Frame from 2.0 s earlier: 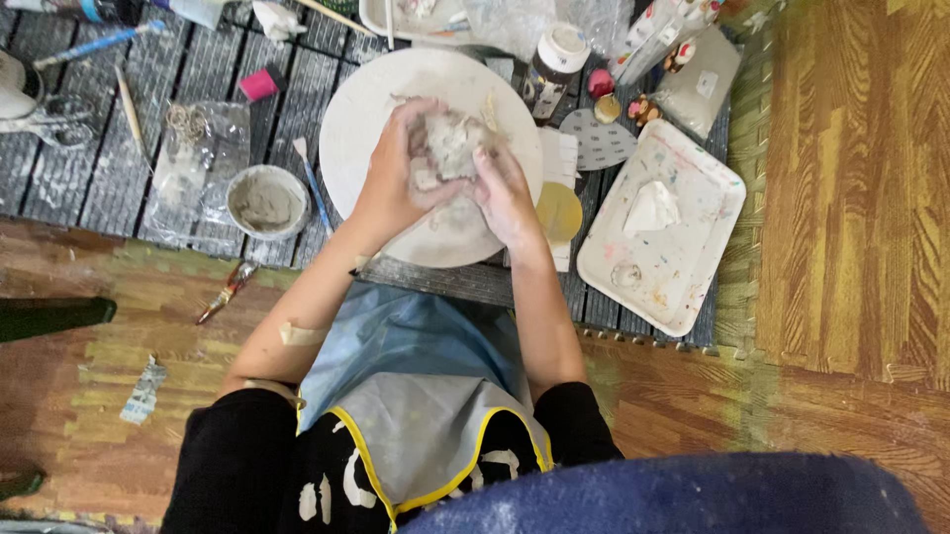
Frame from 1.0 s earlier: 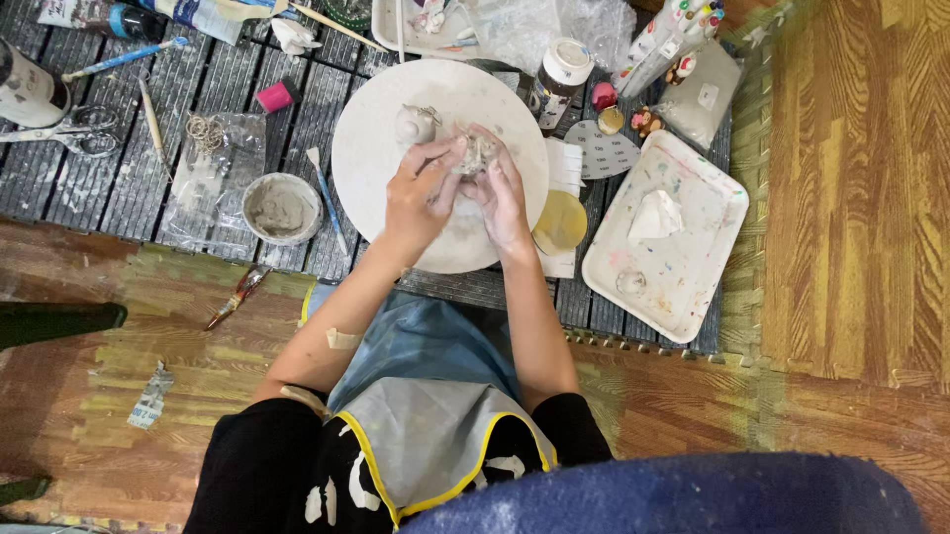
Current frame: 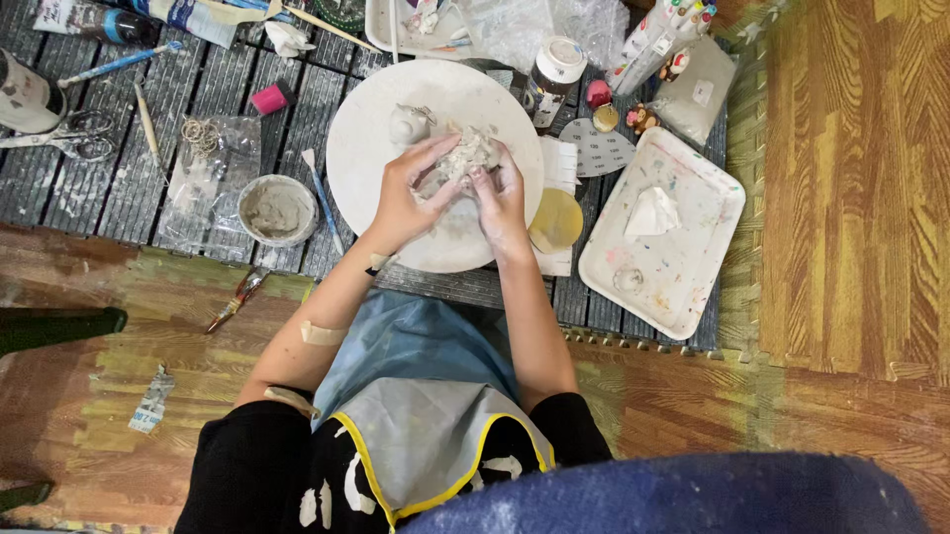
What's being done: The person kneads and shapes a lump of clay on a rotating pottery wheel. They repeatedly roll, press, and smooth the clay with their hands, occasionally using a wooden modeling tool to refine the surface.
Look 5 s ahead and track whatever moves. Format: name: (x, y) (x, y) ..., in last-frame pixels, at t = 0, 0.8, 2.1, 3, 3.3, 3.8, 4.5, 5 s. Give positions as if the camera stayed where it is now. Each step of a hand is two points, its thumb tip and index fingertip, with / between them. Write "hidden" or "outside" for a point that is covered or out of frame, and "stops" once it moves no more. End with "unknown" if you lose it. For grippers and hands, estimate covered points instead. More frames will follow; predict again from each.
left hand: (461, 186)/(456, 140) (470, 191)/(453, 128) (448, 166)/(440, 136) (451, 178)/(448, 143) (457, 182)/(448, 146) (473, 195)/(441, 117) (448, 189)/(457, 148) (452, 177)/(443, 146)
right hand: (474, 168)/(480, 140) (518, 146)/(477, 131) (483, 161)/(481, 130) (478, 156)/(483, 131) (480, 157)/(482, 135) (494, 161)/(493, 126) (490, 162)/(492, 141) (474, 170)/(481, 157)

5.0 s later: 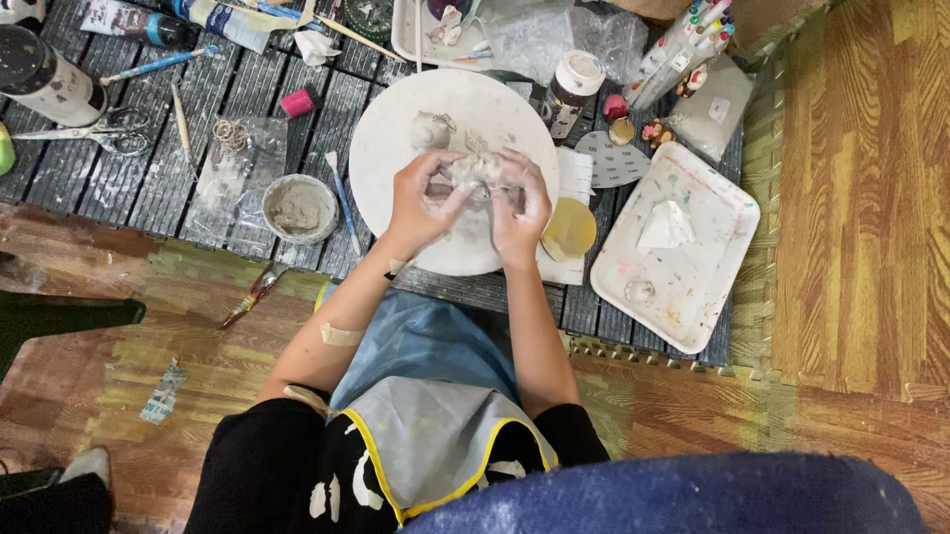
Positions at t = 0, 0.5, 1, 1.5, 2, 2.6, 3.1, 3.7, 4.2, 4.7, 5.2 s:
large gray clay lump: (478, 172) (471, 165) (469, 163) (473, 170) (470, 159) (463, 163) (472, 167) (464, 170) (502, 187) (509, 195) (510, 199)
left hand: (470, 186)/(464, 156) (465, 179)/(459, 144) (467, 184)/(456, 140) (465, 183)/(459, 150) (462, 171)/(454, 133) (459, 175)/(455, 134) (473, 195)/(457, 136) (457, 190)/(453, 140) (491, 214)/(497, 164) (491, 220)/(498, 182) (488, 213)/(487, 191)
right hand: (492, 180)/(500, 168) (523, 170)/(518, 135) (481, 181)/(490, 148) (483, 179)/(488, 156) (509, 179)/(498, 149) (490, 185)/(489, 163) (475, 195)/(496, 157) (501, 179)/(478, 151) (543, 174)/(508, 149) (489, 188)/(500, 170) (515, 187)/(515, 181)

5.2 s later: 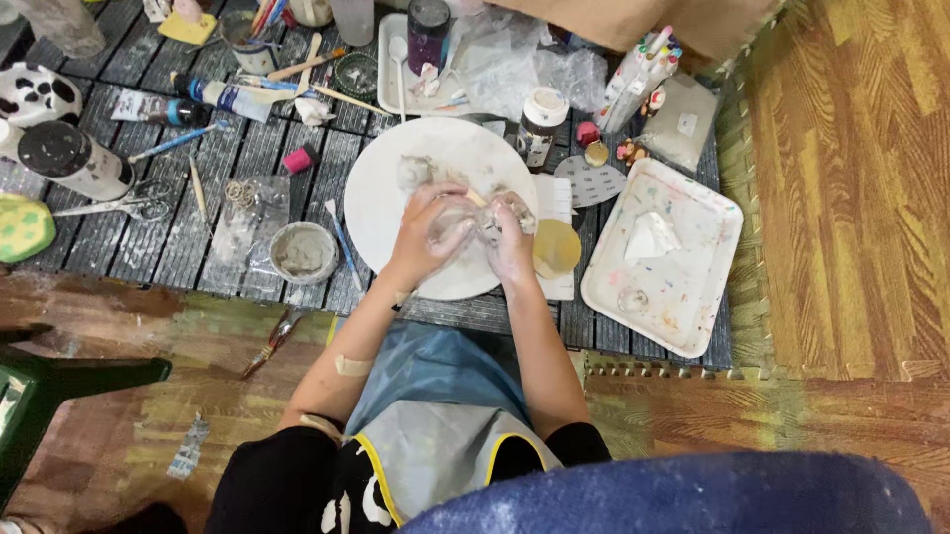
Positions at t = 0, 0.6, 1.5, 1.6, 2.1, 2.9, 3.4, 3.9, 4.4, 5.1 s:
large gray clay lump: (491, 218) (471, 219) (462, 222) (463, 224) (455, 228) (451, 241) (448, 240) (462, 237) (453, 237) (449, 250)
left hand: (470, 230)/(468, 210) (473, 237)/(458, 189) (412, 242)/(409, 212) (410, 241)/(407, 211) (397, 229)/(387, 201) (454, 259)/(443, 213) (451, 259)/(442, 220) (479, 253)/(465, 229) (465, 246)/(460, 229) (474, 276)/(441, 206)
right hand: (497, 208)/(497, 203) (476, 228)/(484, 203) (439, 219)/(447, 219) (444, 215)/(450, 218) (437, 240)/(445, 212) (454, 242)/(458, 224) (459, 245)/(460, 215) (500, 224)/(507, 212) (506, 219)/(508, 207) (468, 238)/(462, 220)

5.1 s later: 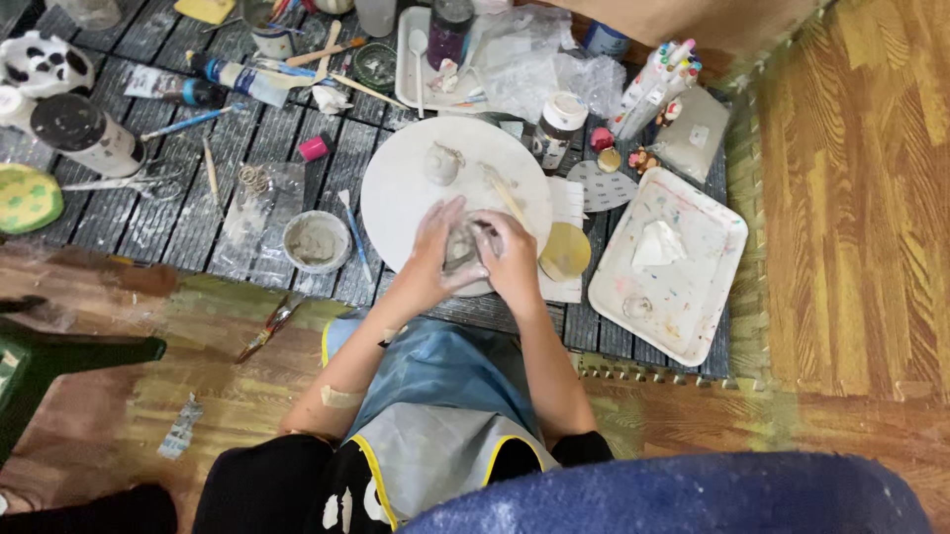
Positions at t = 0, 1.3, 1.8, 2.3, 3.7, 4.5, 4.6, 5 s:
large gray clay lump: (463, 245) (458, 244) (474, 255) (513, 225) (494, 228) stops
left hand: (486, 272)/(459, 201) (432, 244)/(426, 221) (430, 248)/(422, 216) (422, 249)/(419, 211) (427, 243)/(418, 210) (433, 243)/(421, 211) stops
right hand: (482, 235)/(478, 217) (437, 247)/(445, 235) (451, 265)/(441, 247) (494, 212)/(507, 208) (469, 237)/(478, 222) (470, 239)/(480, 198) (486, 225)/(503, 183) (548, 202)/(567, 172)

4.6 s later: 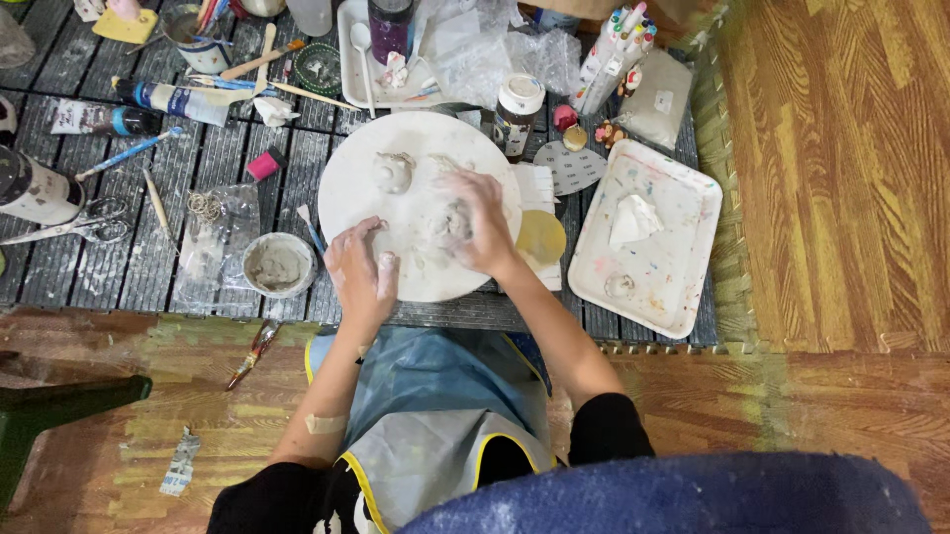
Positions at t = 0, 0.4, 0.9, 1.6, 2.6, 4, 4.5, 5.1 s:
large gray clay lump: (450, 224) (447, 222) (447, 222) (436, 235) (461, 224) (431, 219) (445, 214) (454, 238)
left hand: (393, 252)/(376, 220) (399, 253)/(374, 223) (405, 269)/(390, 243) (413, 279)/(390, 247) (416, 242)/(417, 217) (339, 209)/(332, 174) stops
right hand: (444, 224)/(455, 179) (506, 191)/(522, 156) (474, 202)/(473, 190) (424, 250)/(428, 203) (465, 234)/(456, 192) (423, 222)/(425, 195) (426, 197)/(440, 210) (440, 243)/(442, 214)

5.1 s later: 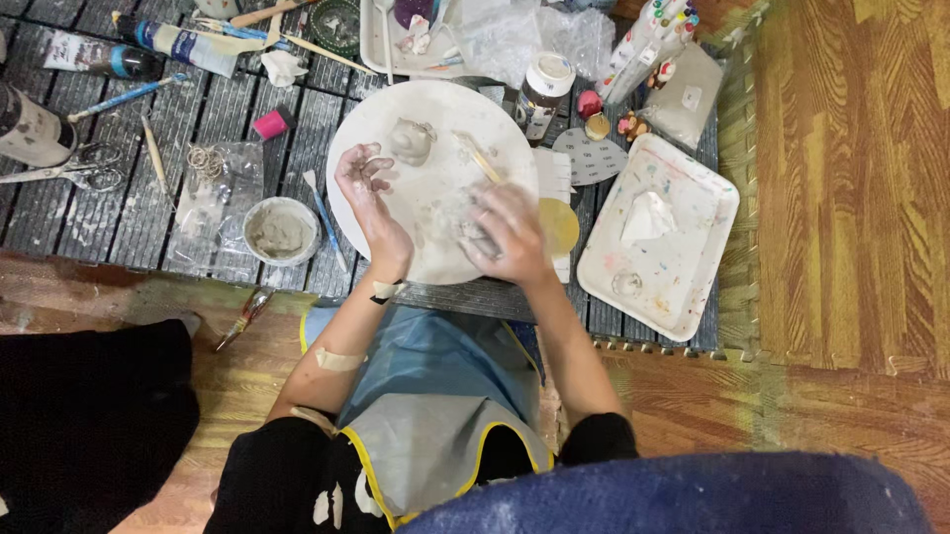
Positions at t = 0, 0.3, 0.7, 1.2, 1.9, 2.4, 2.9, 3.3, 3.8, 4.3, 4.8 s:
large gray clay lump: (479, 233) (471, 212) (469, 208) (469, 205) (433, 206) (437, 193) stops
flat wooden modeling tool: (482, 162) (482, 162) (482, 162) (482, 162) (546, 196) (551, 171) (490, 221) (537, 227) (546, 198) (466, 260) (507, 234)
left hand: (364, 180)/(360, 149) (365, 177)/(363, 147) (364, 176)/(364, 147) (456, 199)/(458, 185) (455, 213)/(444, 202) (419, 219)/(403, 188) (413, 214)/(398, 171) (431, 229)/(408, 180) (393, 240)/(368, 208) (419, 261)/(409, 224) (416, 265)/(408, 225)
right hand: (460, 233)/(466, 204) (450, 224)/(451, 185) (447, 200)/(454, 193) (515, 180)/(528, 160) (586, 195)/(578, 186) (568, 188)/(579, 171) (523, 255)/(513, 253) (545, 237)/(530, 231) (568, 239)/(552, 235) (484, 305)/(478, 305) (517, 290)/(510, 288)

